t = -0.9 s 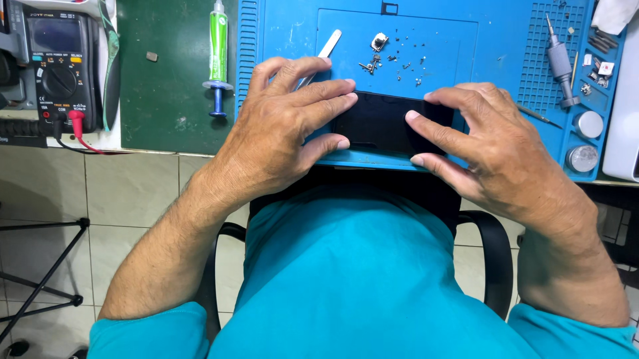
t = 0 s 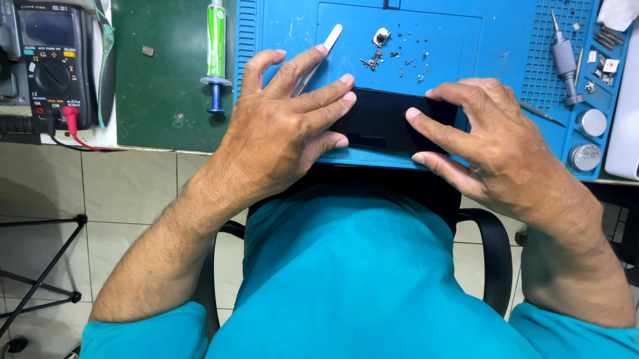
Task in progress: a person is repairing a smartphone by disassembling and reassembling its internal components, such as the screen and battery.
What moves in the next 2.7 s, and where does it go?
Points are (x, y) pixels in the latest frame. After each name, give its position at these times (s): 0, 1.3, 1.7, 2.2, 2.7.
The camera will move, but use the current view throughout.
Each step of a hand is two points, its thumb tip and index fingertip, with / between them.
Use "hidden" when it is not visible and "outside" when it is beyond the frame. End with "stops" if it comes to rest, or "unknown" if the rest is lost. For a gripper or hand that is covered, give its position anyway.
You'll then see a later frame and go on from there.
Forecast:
black smartphone: (389, 121) (392, 121) (397, 127) (404, 140) (398, 145)
left hand: (347, 137)/(352, 98) (346, 144)/(367, 82) (347, 150)/(367, 98) (363, 138)/(371, 123) (365, 144)/(373, 131)
right hand: (417, 156)/(413, 115) (420, 149)/(427, 82) (416, 152)/(428, 107) (419, 150)/(410, 126) (418, 154)/(410, 135)

